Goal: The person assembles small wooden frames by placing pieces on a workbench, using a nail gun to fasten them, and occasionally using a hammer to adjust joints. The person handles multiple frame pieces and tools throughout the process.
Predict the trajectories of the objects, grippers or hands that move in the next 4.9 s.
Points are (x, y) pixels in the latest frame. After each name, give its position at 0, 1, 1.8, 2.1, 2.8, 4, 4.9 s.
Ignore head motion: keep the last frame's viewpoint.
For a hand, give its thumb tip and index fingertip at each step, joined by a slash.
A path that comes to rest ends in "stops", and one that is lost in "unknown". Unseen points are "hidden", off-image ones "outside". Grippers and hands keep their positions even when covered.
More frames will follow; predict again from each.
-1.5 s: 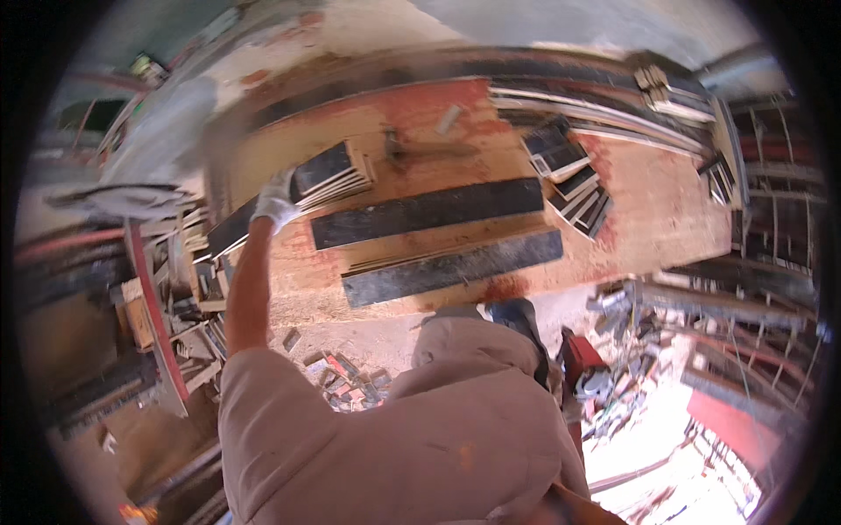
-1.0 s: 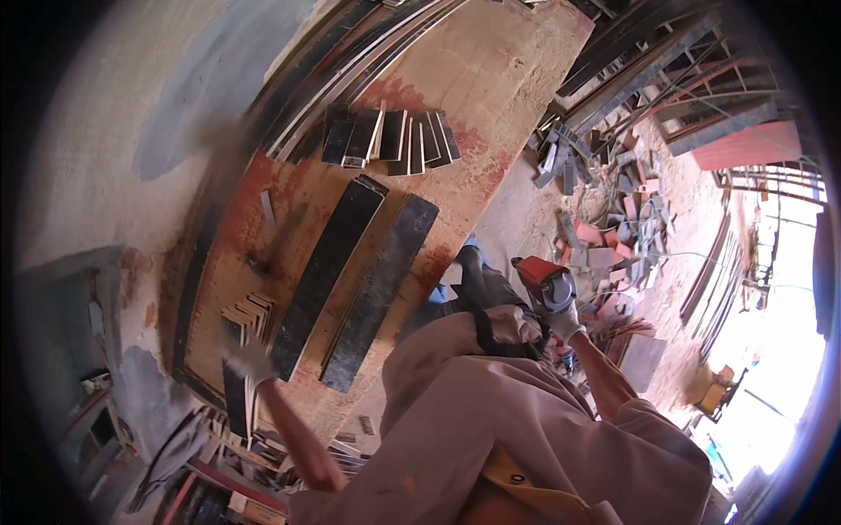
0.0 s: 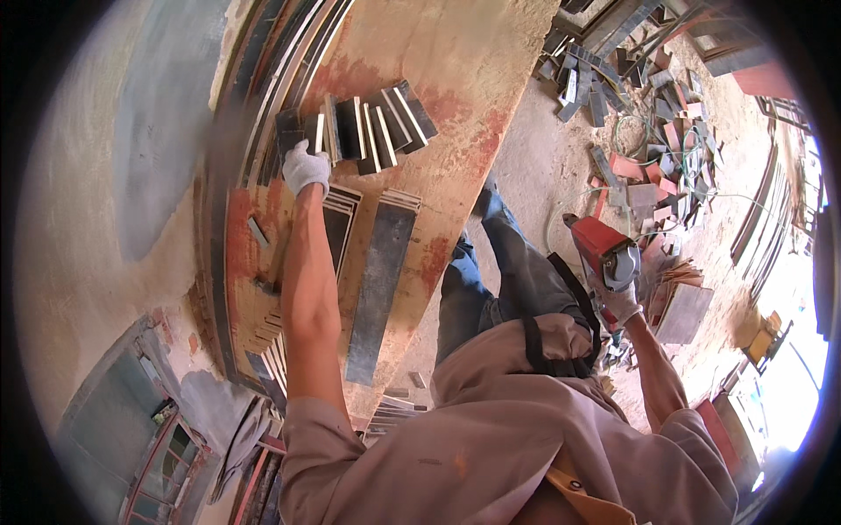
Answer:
red nail gun: (603, 249) (577, 244) (547, 235) (524, 239) (459, 236) (456, 261) (561, 209)
long dusty black plywood strip: (378, 289) (378, 289) (378, 289) (378, 289) (378, 289) (378, 289) (274, 405)
short black plywood block: (314, 136) (393, 231) (393, 230) (394, 227) (395, 222) (396, 230) (255, 363)
left hand: (319, 153)/(304, 142) (411, 250)/(371, 232) (408, 249)/(372, 234) (407, 246)/(370, 232) (411, 246)/(373, 231) (412, 256)/(376, 244) (275, 380)/(247, 374)
right hand: (587, 282)/(592, 281) (571, 276)/(576, 265) (551, 269)/(547, 252) (538, 275)/(521, 249) (474, 260)/(453, 230) (473, 252)/(450, 246) (569, 242)/(561, 227)

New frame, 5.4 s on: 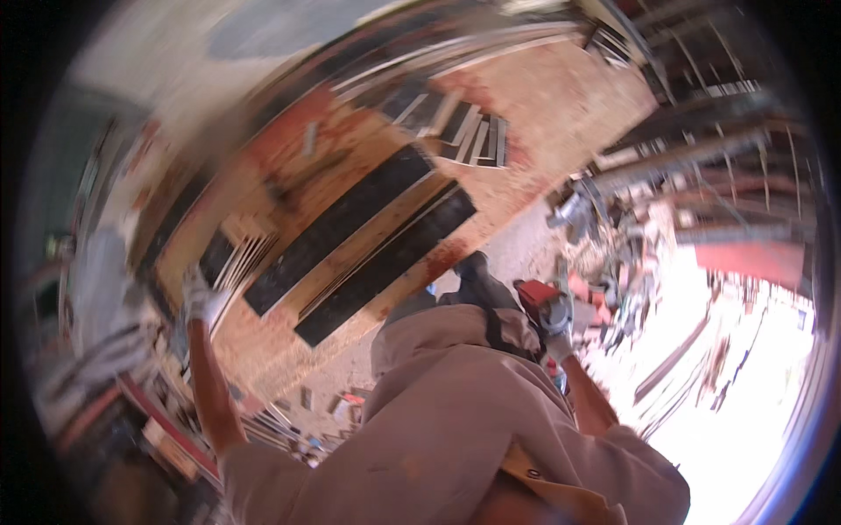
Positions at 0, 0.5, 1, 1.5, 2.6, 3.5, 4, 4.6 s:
red nail gun: (543, 304) (536, 312) (561, 323) (560, 291) (514, 283) (489, 250) (490, 259) (477, 268)
short black plywood block: (406, 102) (406, 102) (396, 105) (451, 209) (446, 214) stops
left hand: (226, 287)/(194, 260) (382, 145)/(360, 124) (385, 130)/(375, 113) (424, 230)/(418, 206) (434, 238)/(419, 203) (434, 241)/(418, 205) (434, 240)/(417, 205) (431, 246)/(414, 216)
right hand: (539, 332)/(536, 321) (520, 332)/(528, 320) (545, 347)/(547, 348) (552, 311)/(554, 305) (510, 312)/(513, 290) (493, 275)/(488, 250) (498, 273)/(491, 259) (490, 275)/(479, 263)

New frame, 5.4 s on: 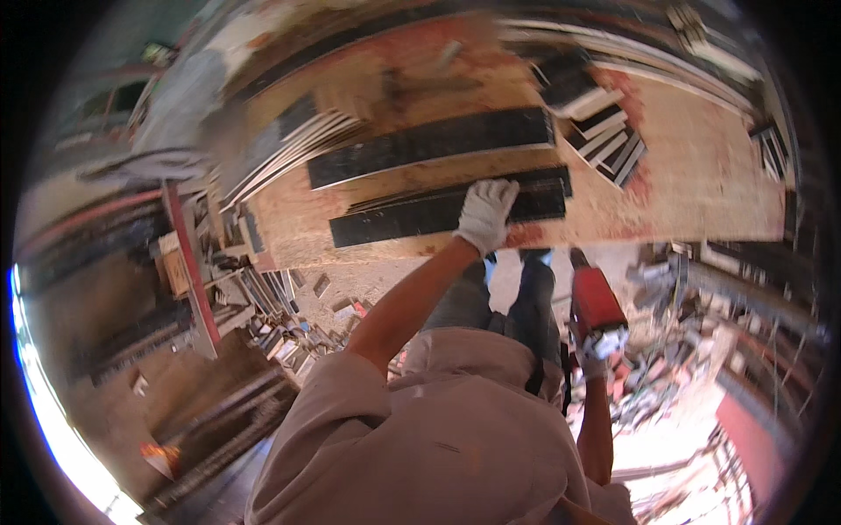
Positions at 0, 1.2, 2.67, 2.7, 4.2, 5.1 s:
red nail gun: (597, 306) (586, 348) (591, 348) (590, 350) (593, 327) (573, 282)
long black plywood strip: (444, 215) (257, 145) (262, 138) stops
short black plywood block: (536, 199) (290, 114) hidden hidden hidden hidden
left hand: (509, 223)/(515, 182) (288, 140)/(275, 104) (514, 205)/(528, 187) (512, 203)/(526, 184) (521, 201)/(521, 160) (519, 203)/(517, 163)
right hand: (583, 327)/(595, 310) (559, 364)/(573, 355) (566, 359)/(572, 360) (565, 358)/(572, 359) (573, 345)/(581, 333) (566, 309)/(571, 286)

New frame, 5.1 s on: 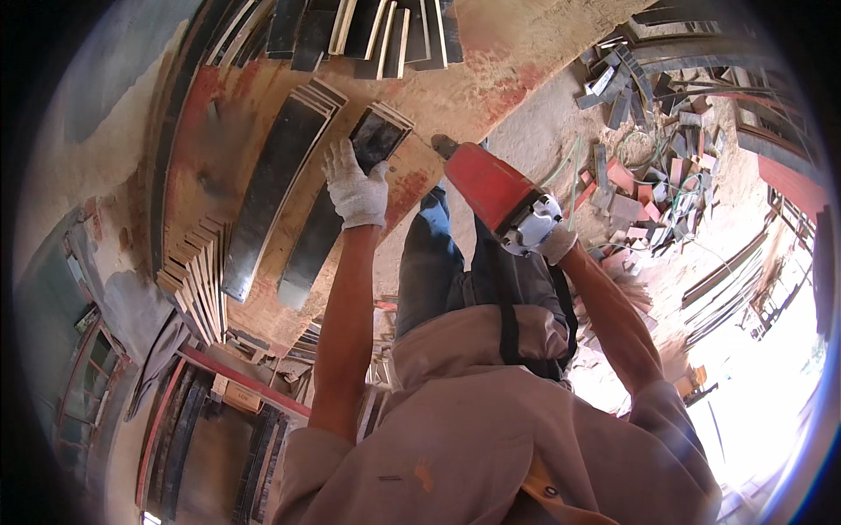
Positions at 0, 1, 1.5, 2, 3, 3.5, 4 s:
red nail gun: (495, 192) (461, 175) (426, 196) (479, 182) (577, 227) (557, 248) (572, 238)
long black plywood strip: (319, 234) (319, 234) (319, 234) (320, 238) (253, 345) (240, 282) (240, 282)
stack of long black plywood strips: (273, 182) (273, 182) (273, 182) (273, 182) (273, 182) (285, 188) (308, 143)
short black plywood block: (373, 139) (373, 136) (372, 147) (361, 155) (260, 301) (254, 305) (246, 310)
left hand: (382, 166)/(343, 139) (385, 161)/(346, 135) (376, 181)/(341, 160) (377, 179)/(339, 152) (262, 323)/(245, 309) (244, 279)/(246, 263) (264, 239)/(267, 226)
right hand: (505, 227)/(498, 194) (462, 208)/(454, 169) (456, 187)/(428, 186) (491, 201)/(475, 188) (574, 262)/(575, 238) (548, 285)/(559, 254) (558, 284)/(575, 253)

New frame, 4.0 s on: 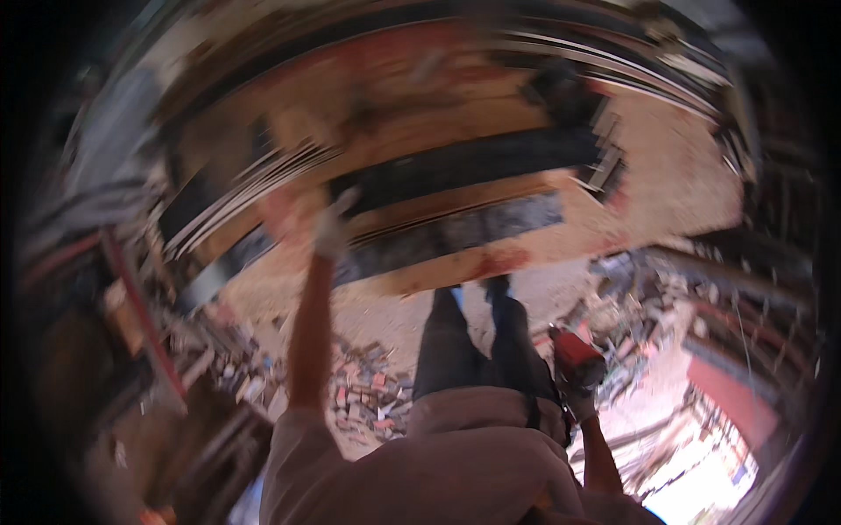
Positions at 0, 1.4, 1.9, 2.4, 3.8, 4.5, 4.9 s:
red nail gun: (577, 358) (568, 361) (582, 366) (600, 364) (567, 299) (548, 265) (555, 275)
stack of long black plywood strips: (465, 161) (496, 145) stops
short black plywood block: hidden (540, 79) (534, 71) (564, 126) (504, 203) (510, 204) (513, 206)
left hand: (345, 195)/(353, 187) (313, 201)/(313, 174) (538, 94)/(524, 57) (569, 152)/(584, 109) (501, 228)/(501, 187) stops
right hand: (554, 388)/(569, 371) (551, 388)/(564, 374) (563, 381)/(563, 379) (585, 376)/(586, 374) (564, 322)/(569, 294) (551, 283)/(549, 267) (574, 295)/(559, 280)

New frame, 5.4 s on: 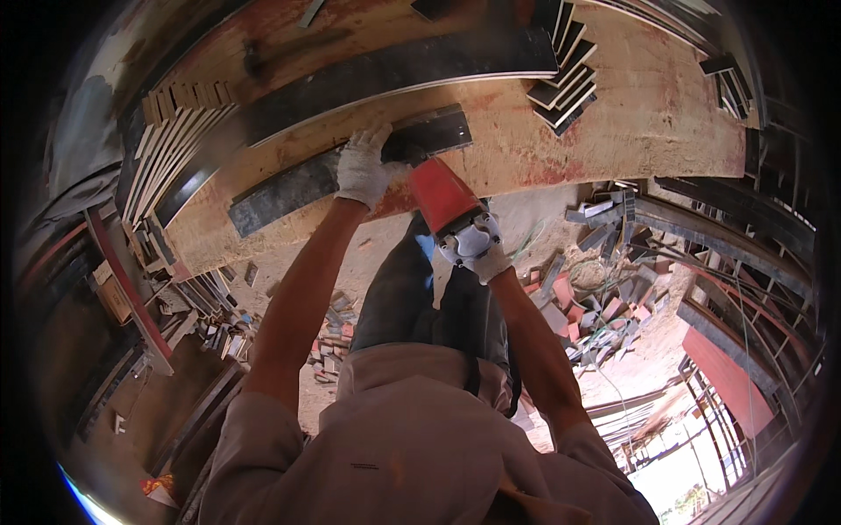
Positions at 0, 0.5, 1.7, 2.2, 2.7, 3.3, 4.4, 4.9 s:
red nail gun: (447, 203) (529, 233) (500, 327) (522, 345) (559, 299) (508, 250) (476, 276) (475, 269)
long dusty black plywood strip: (331, 176) (327, 181) (193, 172) (192, 179) stops
short black plywood block: (436, 133) (427, 144) (225, 133) hidden hidden hidden hidden hidden
short black plywood block: (431, 7) (431, 7) (431, 7) outside (417, 144) (422, 135) (446, 180) (444, 180)
left hand: (403, 168)/(385, 128) (385, 171)/(376, 129) (247, 140)/(235, 126) (410, 17)/outside (405, 170)/(398, 128) (409, 162)/(400, 119) (436, 204)/(442, 154) (436, 201)/(440, 156)
right hand: (459, 225)/(457, 208) (527, 274)/(536, 259) (469, 341)/(481, 328) (500, 359)/(508, 347) (539, 315)/(542, 316) (487, 285)/(501, 265) (462, 301)/(479, 280) (467, 291)/(481, 263)

